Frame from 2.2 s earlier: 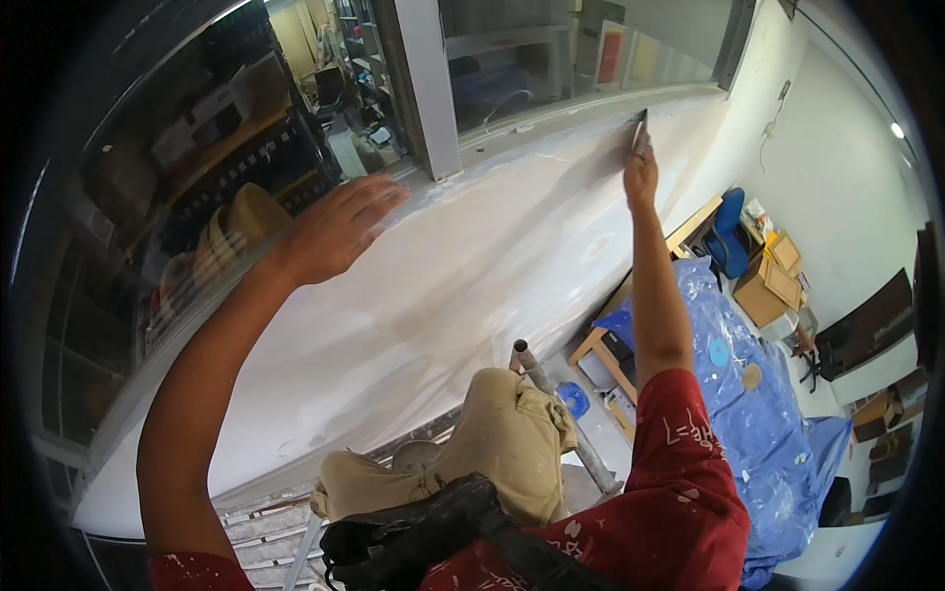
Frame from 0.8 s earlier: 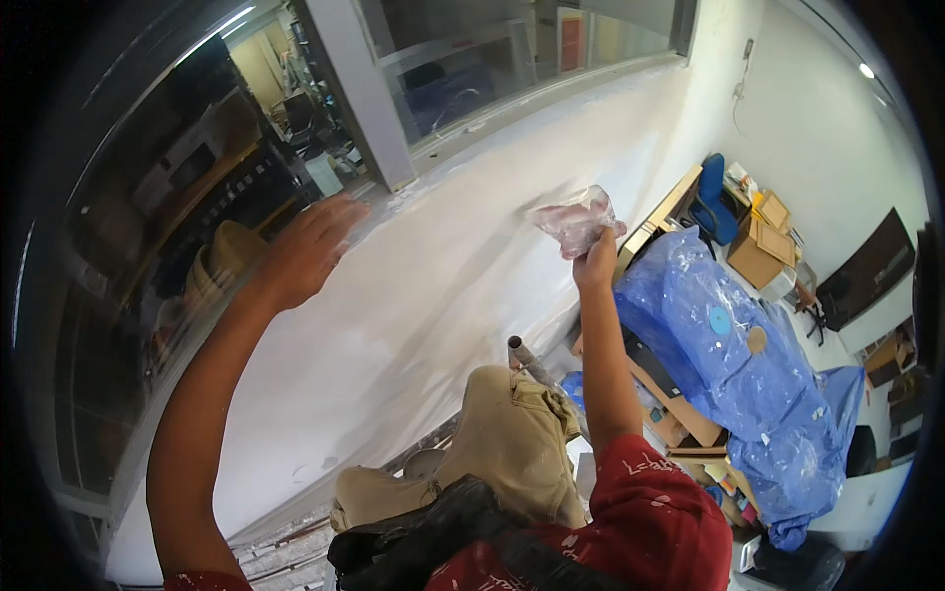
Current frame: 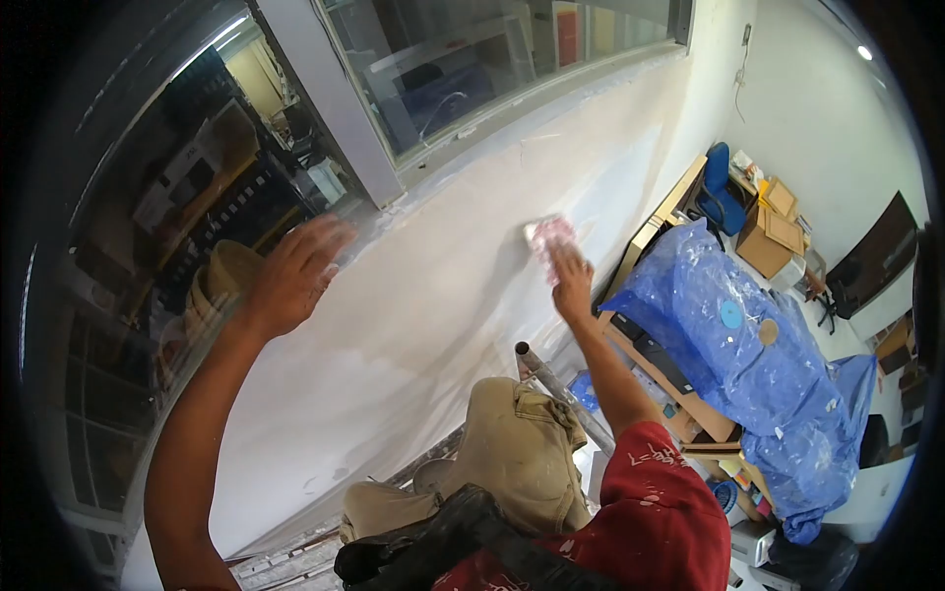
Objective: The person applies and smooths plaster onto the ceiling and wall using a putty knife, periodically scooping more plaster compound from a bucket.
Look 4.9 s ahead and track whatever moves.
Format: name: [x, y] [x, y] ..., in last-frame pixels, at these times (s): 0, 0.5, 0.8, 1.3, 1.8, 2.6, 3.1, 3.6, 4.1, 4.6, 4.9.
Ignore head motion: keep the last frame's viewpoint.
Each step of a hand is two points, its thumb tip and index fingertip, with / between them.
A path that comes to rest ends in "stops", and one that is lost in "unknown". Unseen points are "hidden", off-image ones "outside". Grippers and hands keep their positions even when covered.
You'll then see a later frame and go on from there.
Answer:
red plastic plaster scraper: [551, 241] [534, 211] [590, 192] [530, 267] [517, 213] [578, 226] [503, 231] [595, 217] [562, 259] [512, 300] [597, 165]
right hand: [561, 276]/[551, 243] [538, 244]/[527, 212] [590, 225]/[591, 188] [541, 293]/[535, 266] [522, 251]/[511, 214] [585, 250]/[583, 229] [523, 272]/[501, 237] [589, 237]/[598, 218] [564, 284]/[564, 257] [522, 310]/[515, 284] [601, 184]/[604, 158]

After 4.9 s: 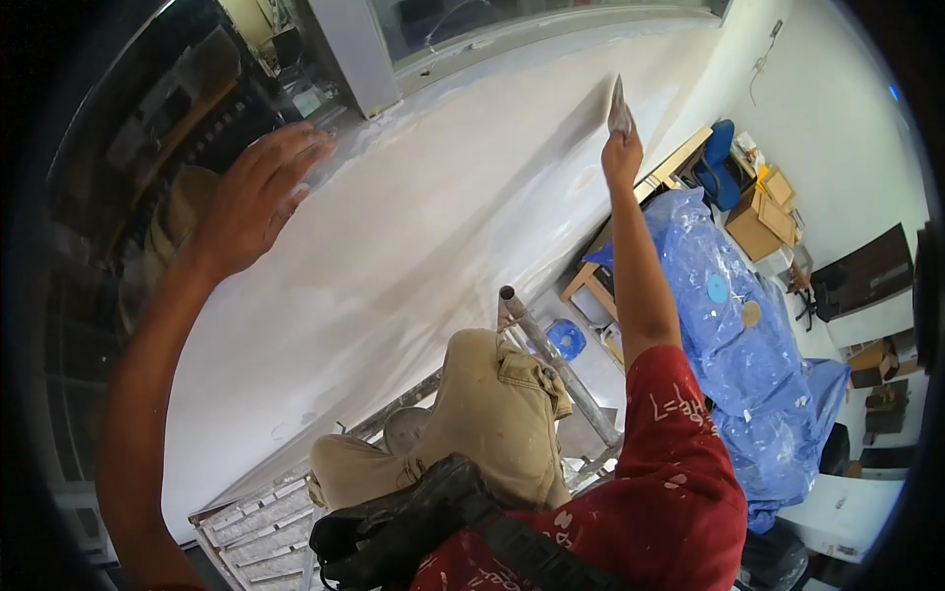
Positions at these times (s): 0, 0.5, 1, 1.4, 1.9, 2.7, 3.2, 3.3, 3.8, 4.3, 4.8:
red plastic plaster scraper: [619, 109] [533, 215] [534, 221] [488, 195] [554, 160] [363, 343] [316, 375] [388, 288] [384, 364] [677, 484] [657, 522]
left hand: [293, 189]/[327, 146] [294, 190]/[323, 147] [300, 189]/[326, 147] [302, 189]/[325, 146] [302, 190]/[324, 146] [303, 190]/[319, 148] [299, 191]/[317, 151] [301, 193]/[320, 151] [299, 191]/[322, 148] [291, 186]/[308, 141] [285, 173]/[304, 131]
right hand: [620, 129]/[627, 103] [543, 238]/[539, 226] [548, 234]/[545, 215] [489, 229]/[494, 188] [550, 183]/[560, 159] [370, 372]/[363, 321] [330, 393]/[303, 355] [392, 325]/[389, 277] [406, 390]/[401, 366] [651, 495]/[657, 492] [637, 545]/[642, 547]

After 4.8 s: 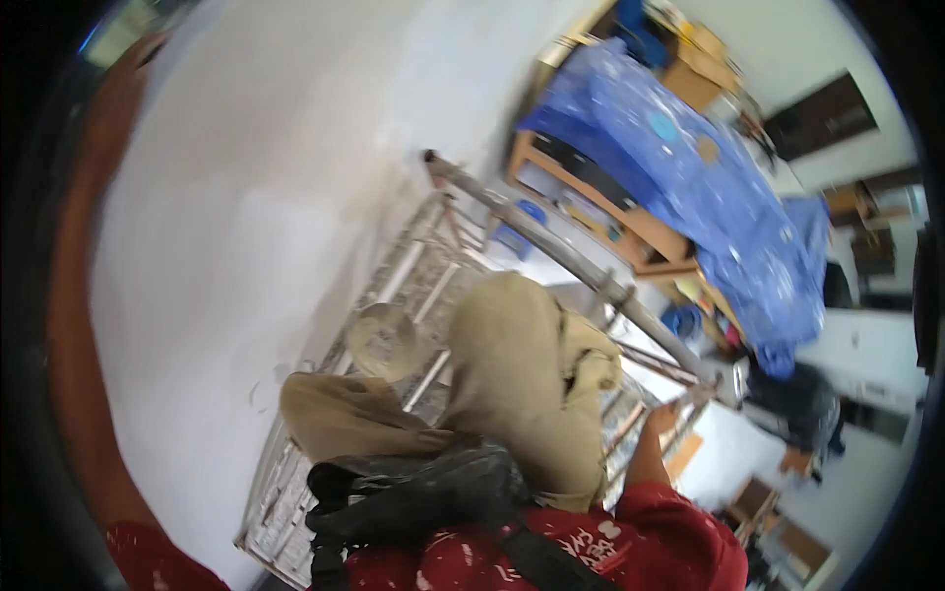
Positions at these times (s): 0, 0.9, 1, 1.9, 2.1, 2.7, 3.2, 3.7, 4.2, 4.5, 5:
red plastic plaster scraper: [682, 364] [666, 435] [665, 434] [671, 434] [671, 432] [669, 432] hidden hidden hidden hidden [764, 218]
left hand: [143, 71]/[156, 35] [119, 131]/[121, 90] [102, 187]/[96, 145] [111, 342]/[64, 330] [119, 348]/[71, 334] [105, 319]/[63, 330] [113, 324]/[64, 343] [120, 335]/[66, 333] [118, 344]/[60, 341] [113, 332]/[65, 349] [104, 340]/[68, 343]
right hand: [668, 399]/[675, 401] [641, 446]/[670, 443] [645, 447]/[670, 443] [652, 446]/[673, 445] [659, 446]/[679, 443] [664, 425]/[682, 429] [685, 377]/[704, 375] [690, 364]/[707, 360] [662, 341]/[679, 337] [665, 322]/[683, 319] [747, 242]/[762, 230]

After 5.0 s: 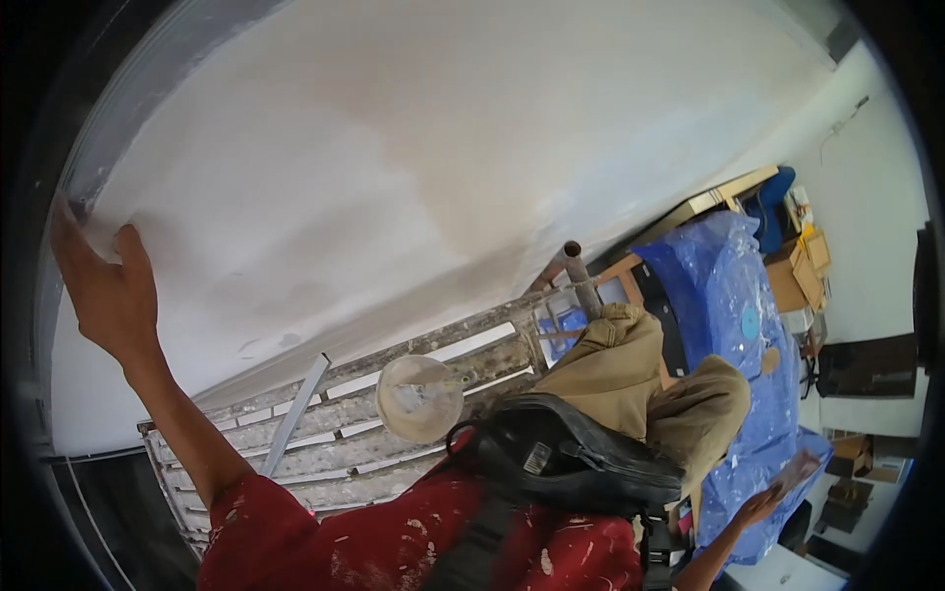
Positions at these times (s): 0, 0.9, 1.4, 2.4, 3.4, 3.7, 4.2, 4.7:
red plastic plaster scraper: [794, 473] [584, 333] [381, 355] [398, 306] [393, 307] [401, 324] [410, 327] [406, 316]
small round plaster bucket: [419, 397] [419, 397] [419, 397] [419, 397] [477, 343] [477, 347] [474, 378] [457, 378]
small metal putty knife: [439, 387] [439, 387] hidden hidden hidden hidden [500, 359] [512, 339]
left hand: [112, 222]/[64, 192] [573, 421]/[572, 398] [409, 388]/[425, 375] [435, 340]/[424, 319] [421, 334]/[411, 324] [428, 352]/[430, 341] [426, 357]/[424, 354] [421, 349]/[416, 337]
right hand: [770, 486]/[786, 481] [618, 348]/[604, 335] [493, 385]/[499, 376] [538, 353]/[531, 338] [524, 357]/[517, 341] [526, 362]/[520, 346] [530, 354]/[532, 343] [524, 343]/[520, 325]

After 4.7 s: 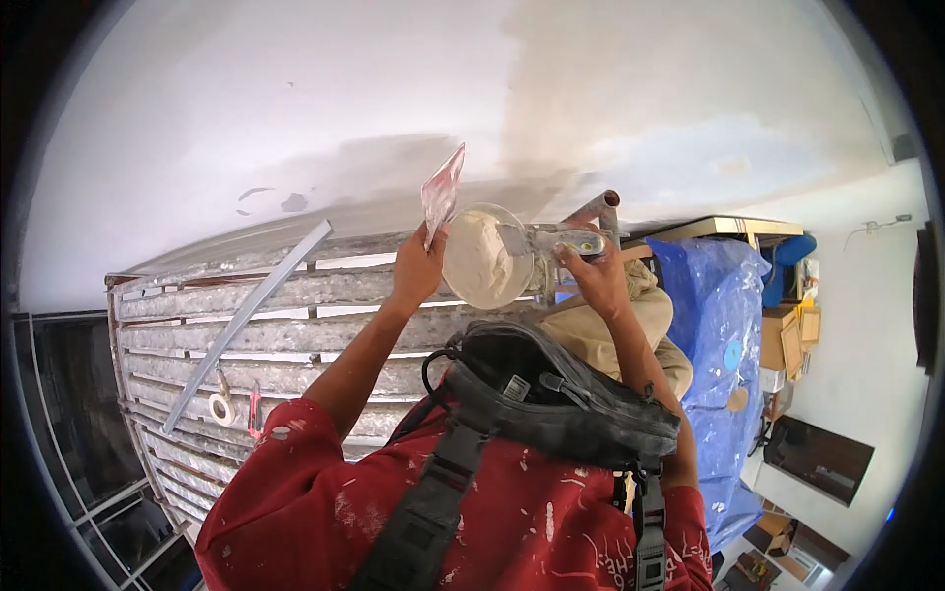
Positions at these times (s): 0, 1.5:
red plastic plaster scraper: [442, 192] [594, 165]
small round plaster bucket: [487, 257] [635, 258]
small metal putty knife: [549, 241] [686, 292]
left hand: [446, 229]/[442, 219] [584, 198]/[574, 183]
right hand: [560, 250]/[560, 233] [661, 295]/[671, 272]

